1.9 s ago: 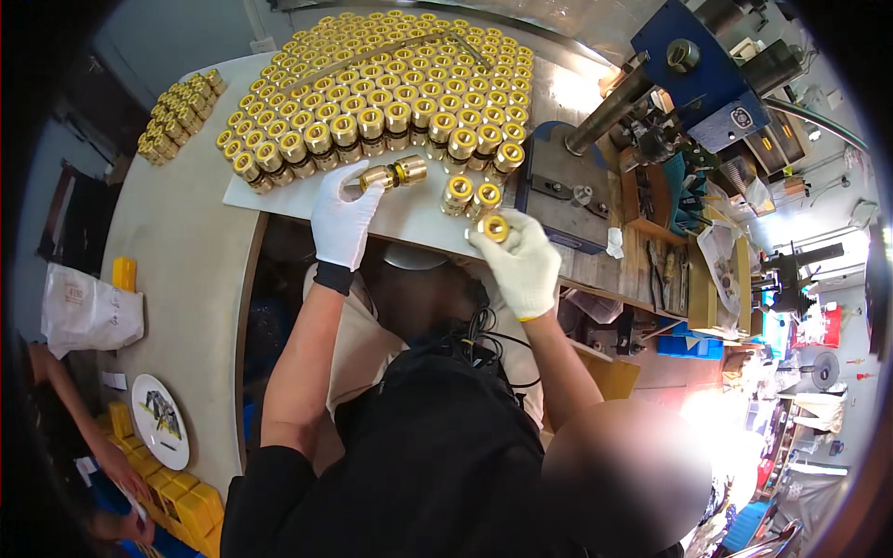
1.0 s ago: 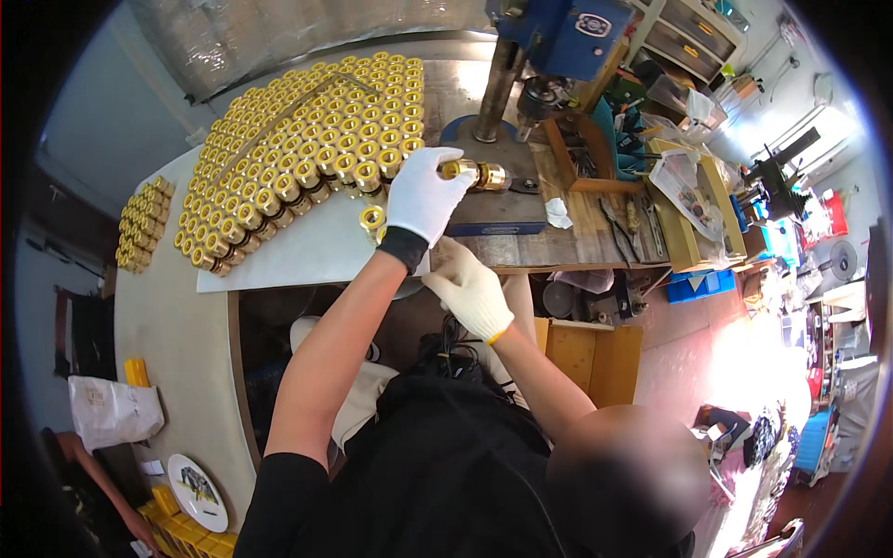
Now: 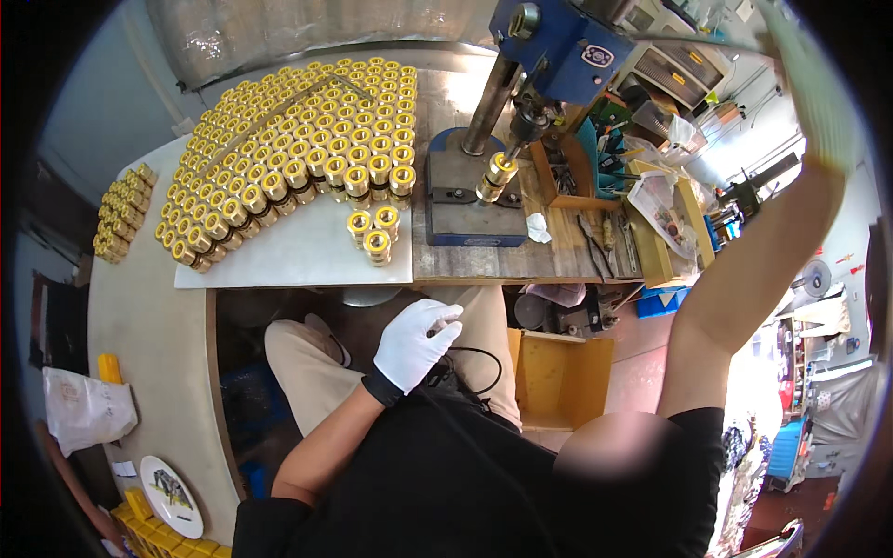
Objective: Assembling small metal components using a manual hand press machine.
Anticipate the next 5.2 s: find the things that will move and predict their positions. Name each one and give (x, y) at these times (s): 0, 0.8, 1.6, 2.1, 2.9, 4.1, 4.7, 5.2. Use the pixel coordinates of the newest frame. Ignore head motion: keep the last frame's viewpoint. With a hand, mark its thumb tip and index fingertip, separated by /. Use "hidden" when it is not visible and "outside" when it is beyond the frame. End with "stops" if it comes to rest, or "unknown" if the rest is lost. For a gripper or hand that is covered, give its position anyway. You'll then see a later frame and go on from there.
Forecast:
brass coupling fitting: (497, 177) (497, 177) (497, 177) (509, 179) (419, 242) (159, 175) (151, 160) (151, 160)
small bunch of brass fittings: (373, 225) (373, 225) (373, 225) (373, 225) (404, 235) (158, 182) (150, 173) (150, 173)
steel press lever with red knob: hidden (621, 145) (706, 23) stops
left hand: (460, 328)/(461, 311) (685, 300)/(672, 257) (325, 334)/(327, 314) (351, 330)/(353, 315) (433, 259)/(420, 222) (175, 173)/(162, 176) (186, 190)/(179, 175) (190, 167)/(175, 158)

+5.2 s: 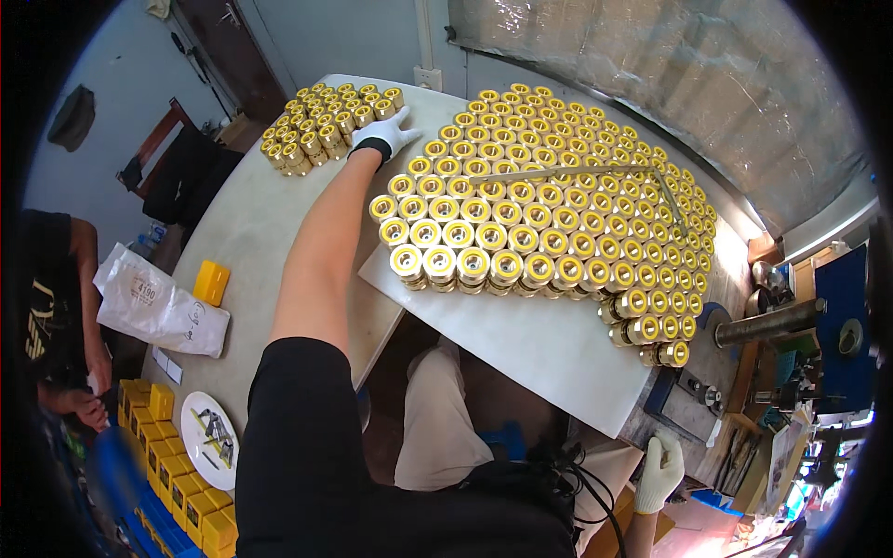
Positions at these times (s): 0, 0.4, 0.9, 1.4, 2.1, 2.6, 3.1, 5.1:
brass coupling fitting: hidden hidden (641, 321) (613, 328) (701, 369) (723, 386) stops
brass coupling fitting: (668, 354) (668, 354) (668, 354) (668, 354) (668, 354) (668, 354) (668, 354) (636, 361)
left hand: (421, 134)/(405, 110) (359, 109)/(356, 106) (642, 343)/(648, 308) (611, 335)/(614, 311) (705, 368)/(702, 340) (664, 414)/(671, 381) (569, 448)/(572, 441) (626, 358)/(629, 334)
right hand: (655, 442)/(657, 438) (646, 433)/(652, 426) (644, 430)/(648, 421) (643, 433)/(647, 421) (642, 434)/(645, 422) (693, 461)/(700, 448) unknown

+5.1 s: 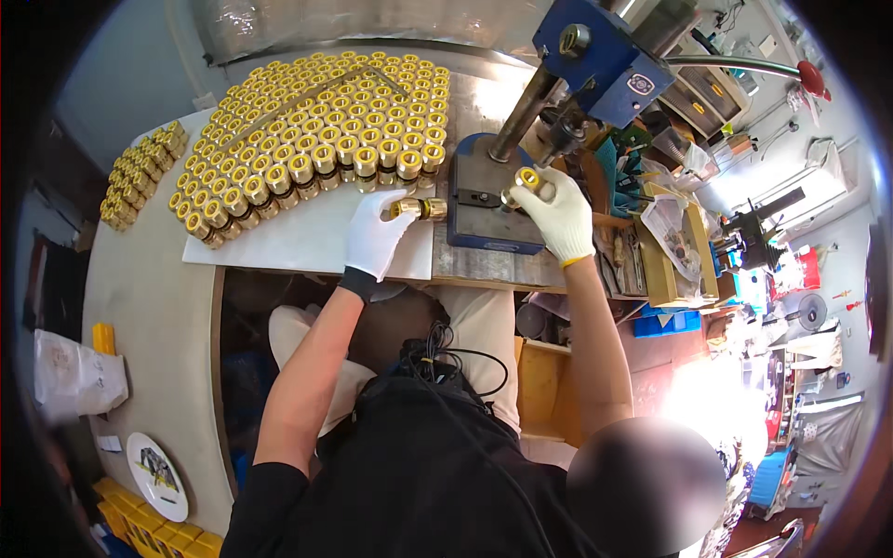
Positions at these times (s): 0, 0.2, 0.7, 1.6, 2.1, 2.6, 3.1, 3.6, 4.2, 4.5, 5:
brass coupling fitting: (520, 187) (522, 187) (523, 194) (349, 226) stops
brass coupling fitting: (417, 209) (394, 215) (304, 251) (480, 192) (520, 186) (520, 186) (520, 186) (520, 186) (520, 186) (522, 186) (525, 198)
steel press lever with red knob: (742, 63) (742, 63) (742, 63) hidden hidden hidden (661, 159) (650, 166) (735, 63) stops
left hand: (408, 212)/(401, 192) (377, 223)/(369, 204) (287, 265)/(276, 245) (476, 189)/(466, 174) (506, 219)/(489, 169) (466, 310)/(462, 287) (712, 327)/(730, 281) (577, 296)/(580, 251) (372, 167)/(368, 149) (353, 187)/(346, 168) (346, 191)/(335, 175)
right hand: (521, 190)/(542, 174) (517, 182)/(540, 174) (514, 193)/(539, 182) (447, 312)/(455, 291) (545, 266)/(556, 248) unknown

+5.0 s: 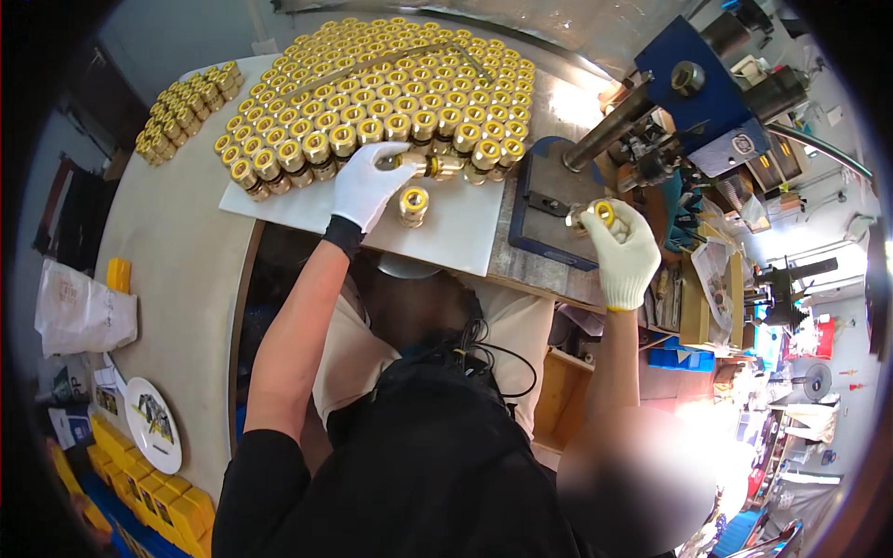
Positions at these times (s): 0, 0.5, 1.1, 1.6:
brass coupling fitting: (593, 215) (441, 203) stops
brass coupling fitting: (427, 165) (426, 158) (561, 193) (591, 200)
left hand: (410, 168)/(400, 150) (402, 163)/(393, 138) (565, 192)/(555, 168) (549, 270)/(546, 229)
right hand: (583, 211)/(603, 205) (438, 217)/(456, 186) (516, 316)/(522, 296) (645, 291)/(660, 270)

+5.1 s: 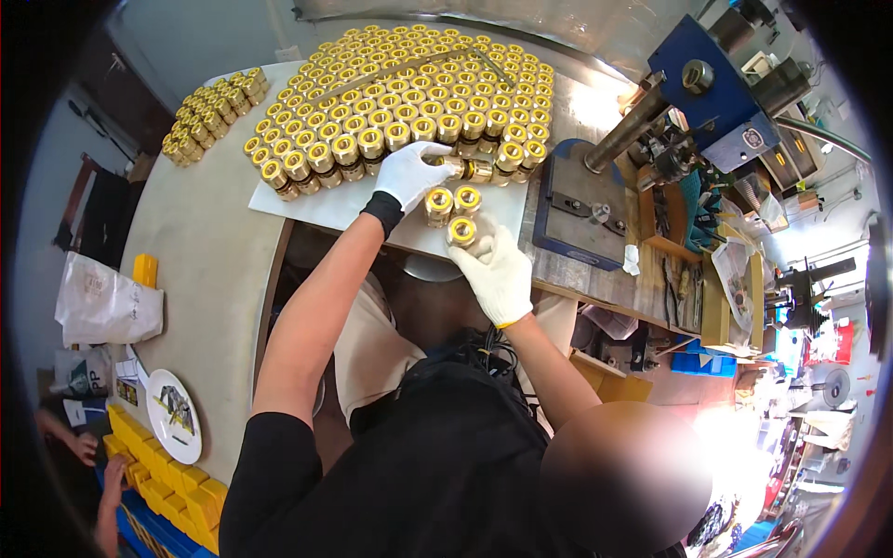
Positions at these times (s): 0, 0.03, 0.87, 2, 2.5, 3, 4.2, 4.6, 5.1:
brass coupling fitting: (462, 167) (465, 169) (567, 192) (609, 201) (609, 201) (609, 201) (623, 207) (499, 228) (494, 222)
steel press lever with red knob: (823, 134) (823, 134) hidden (810, 148) (754, 205) (725, 206) (832, 142) stops
left hand: (457, 168)/(446, 151) (456, 167)/(445, 151) (561, 187)/(553, 168) (531, 323)/(530, 305) (771, 382)/(783, 339) (701, 392)/(727, 346) (442, 322)/(443, 303) (457, 314)/(456, 294) (482, 244)/(474, 193)
right hand: (456, 249)/(481, 221) (455, 250)/(482, 220) (514, 280)/(527, 252) unknown

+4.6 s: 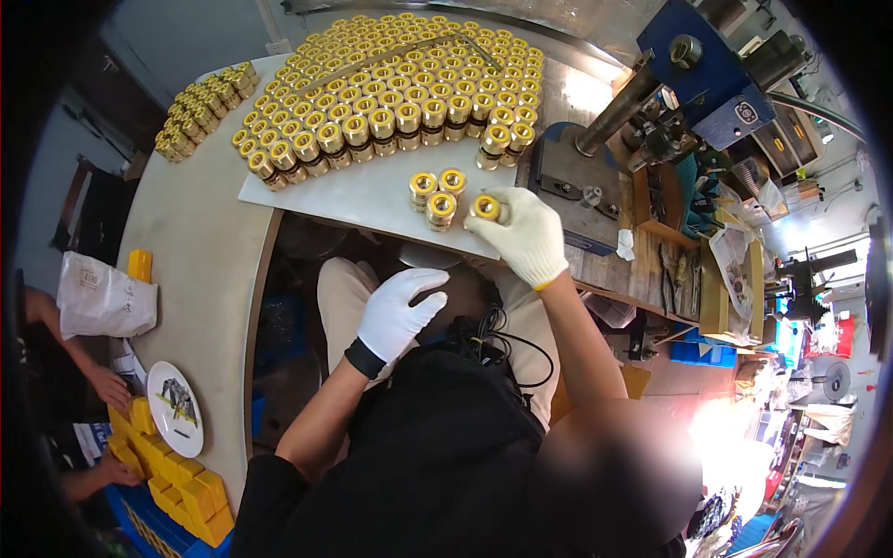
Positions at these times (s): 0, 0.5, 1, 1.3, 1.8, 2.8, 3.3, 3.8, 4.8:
brass coupling fitting: (484, 211) (479, 205) (457, 220) (287, 250) (231, 117) hidden hidden hidden hidden
steel press lever with red knob: (819, 112) (819, 112) (819, 112) (819, 112) (819, 112) (819, 112) (819, 112) (806, 103) (751, 216)
left hand: (442, 300)/(442, 279) (467, 228)/(458, 176) (470, 236)/(451, 216) (305, 256)/(283, 238) (240, 120)/(224, 120) (258, 128)/(254, 116) (234, 144)/(244, 129) (644, 178)/(635, 173) (635, 181)/(622, 187)
right hand: (474, 222)/(493, 196) (495, 243)/(503, 224) (499, 239)/(501, 226) (502, 242)/(504, 229) (508, 249)/(506, 242) (503, 249)/(505, 240) (601, 248)/(605, 234) unknown

